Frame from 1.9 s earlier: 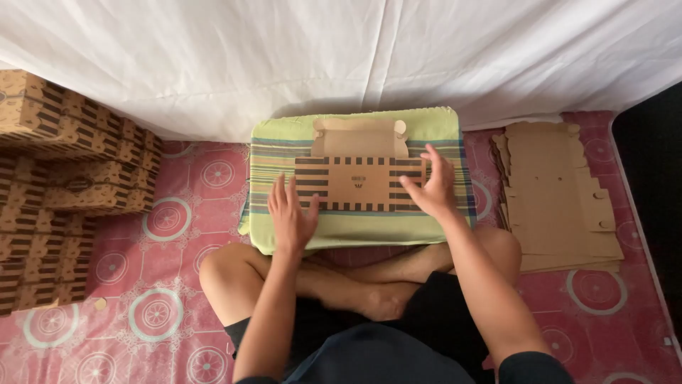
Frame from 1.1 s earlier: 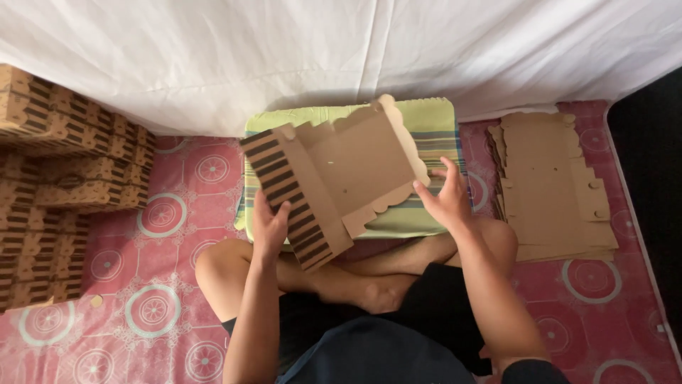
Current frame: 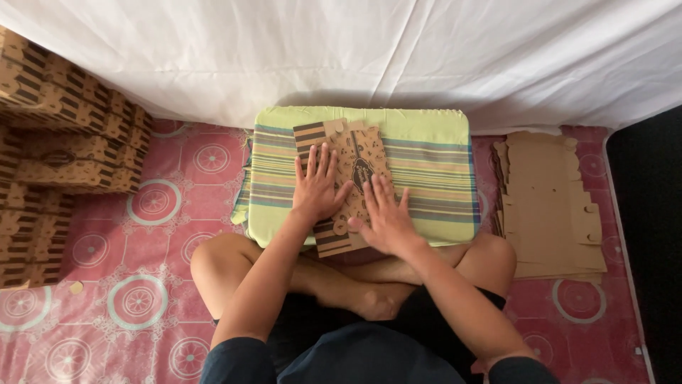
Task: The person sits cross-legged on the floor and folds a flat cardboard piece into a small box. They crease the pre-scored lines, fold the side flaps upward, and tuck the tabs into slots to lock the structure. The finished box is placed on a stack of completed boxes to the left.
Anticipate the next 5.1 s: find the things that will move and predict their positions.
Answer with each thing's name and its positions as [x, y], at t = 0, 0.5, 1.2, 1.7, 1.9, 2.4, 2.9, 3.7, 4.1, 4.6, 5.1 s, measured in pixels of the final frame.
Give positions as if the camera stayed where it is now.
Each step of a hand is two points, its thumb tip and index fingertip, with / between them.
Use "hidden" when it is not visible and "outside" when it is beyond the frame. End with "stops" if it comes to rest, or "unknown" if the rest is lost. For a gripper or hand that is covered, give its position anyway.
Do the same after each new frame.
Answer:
right hand: [347, 213]/[366, 183] [344, 156]/[365, 126] [353, 204]/[373, 164] [354, 199]/[372, 157] [366, 255]/[384, 204] [348, 197]/[365, 156] [345, 204]/[361, 160] [339, 158]/[359, 123] [349, 206]/[369, 163] [363, 247]/[380, 202] [337, 165]/[352, 131]

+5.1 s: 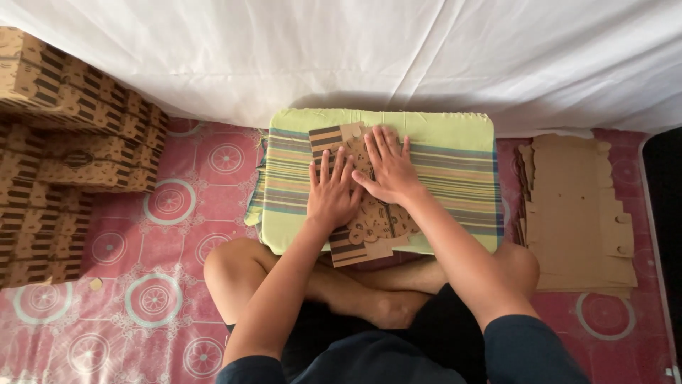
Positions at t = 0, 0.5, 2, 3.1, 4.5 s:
left hand: [361, 185]/[350, 158] [351, 178]/[341, 158] [339, 176]/[337, 159] [337, 177]/[336, 161] [343, 258]/[363, 238]
right hand: [351, 173]/[367, 137] [358, 260]/[374, 210] [331, 235]/[346, 181] [363, 202]/[388, 167] [404, 230]/[402, 209]

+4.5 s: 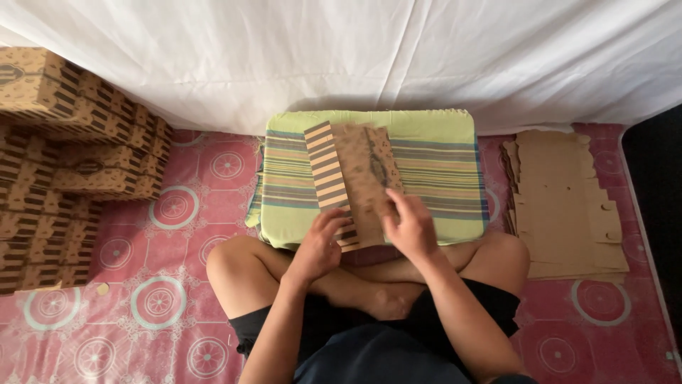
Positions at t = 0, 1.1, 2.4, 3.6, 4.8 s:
printed cardboard box blank: [354, 181] [422, 148] stops
left hand: [333, 243]/[350, 223] [352, 194]/[343, 175] [349, 186]/[356, 176] [341, 181]/[344, 174] [338, 179]/[340, 170]
right hand: [390, 213]/[386, 193] [385, 235]/[400, 202] [385, 209]/[421, 177] [404, 198]/[446, 165] [403, 199]/[441, 165]

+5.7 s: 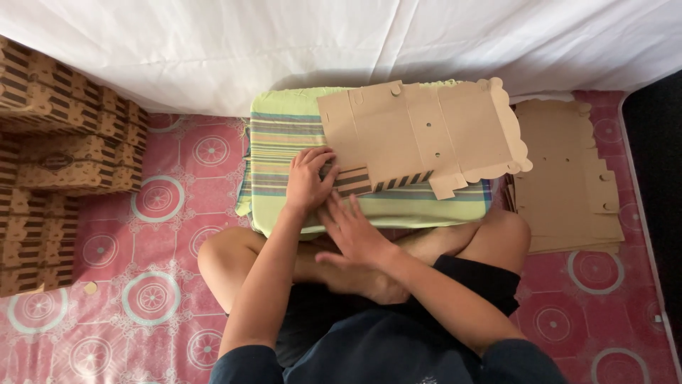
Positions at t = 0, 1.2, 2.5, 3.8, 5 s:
printed cardboard box blank: [420, 135] [421, 139] [383, 146] stops
left hand: [338, 169]/[336, 156] [342, 167]/[333, 152] [373, 167]/[357, 141] [368, 159]/[354, 136] [362, 162]/[353, 138]
right hand: [315, 265]/[318, 208] [324, 244]/[320, 204] [363, 231]/[390, 190] [358, 219]/[397, 176] [343, 227]/[372, 179]

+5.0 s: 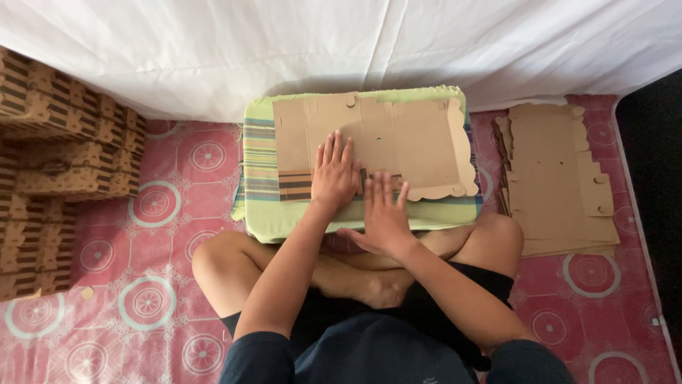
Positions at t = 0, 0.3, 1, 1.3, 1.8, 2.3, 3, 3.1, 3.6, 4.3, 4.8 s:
printed cardboard box blank: [374, 147] [374, 148] [374, 148] [374, 147] [340, 145] [341, 145] [338, 143] stops
left hand: [357, 164]/[349, 141] [356, 163]/[349, 142] [356, 162]/[349, 141] [365, 166]/[348, 141] [334, 169]/[316, 140] [378, 184]/[362, 149] [374, 170]/[359, 147] [372, 169]/[358, 146] [373, 170]/[356, 145] [370, 166]/[357, 148] [368, 166]/[356, 146]
right hand: [338, 229]/[368, 181] [335, 227]/[363, 179] [351, 223]/[385, 178] [352, 231]/[376, 183] [400, 230]/[426, 197] [402, 222]/[433, 186] [381, 196]/[422, 164] [371, 198]/[412, 165] [331, 240]/[362, 186] [376, 194]/[419, 166] [333, 226]/[368, 178]

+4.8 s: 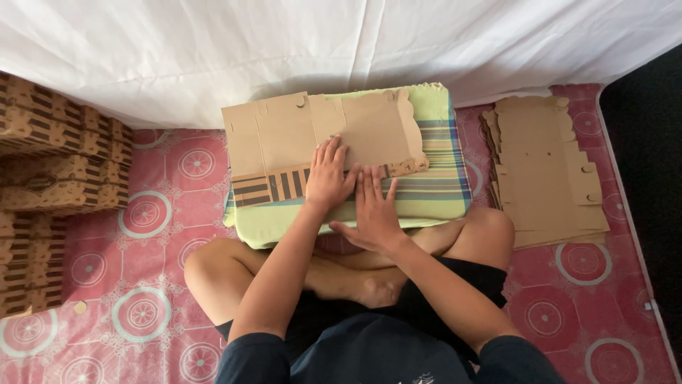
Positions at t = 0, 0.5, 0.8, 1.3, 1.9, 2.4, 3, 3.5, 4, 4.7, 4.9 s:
printed cardboard box blank: [325, 144] [326, 145] [323, 145] [323, 144] [323, 147] [319, 143] [347, 167] [349, 160] [361, 185] [359, 194] [358, 198]
left hand: [359, 167]/[346, 147] [364, 167]/[346, 148] [361, 166]/[344, 148] [358, 170]/[344, 148] [361, 170]/[346, 149] [254, 186]/[219, 173] [360, 273]/[354, 252] [287, 225]/[269, 209] [343, 302]/[333, 287] [315, 236]/[326, 222] [328, 236]/[339, 230]
right hand: [327, 228]/[359, 178] [393, 180]/[434, 153] [360, 190]/[403, 159] [327, 233]/[352, 183] [358, 195]/[396, 164] [361, 253]/[369, 222] [386, 246]/[378, 241] [364, 232]/[363, 232] [408, 247]/[430, 210] [445, 222]/[419, 195] [445, 209]/[416, 191]

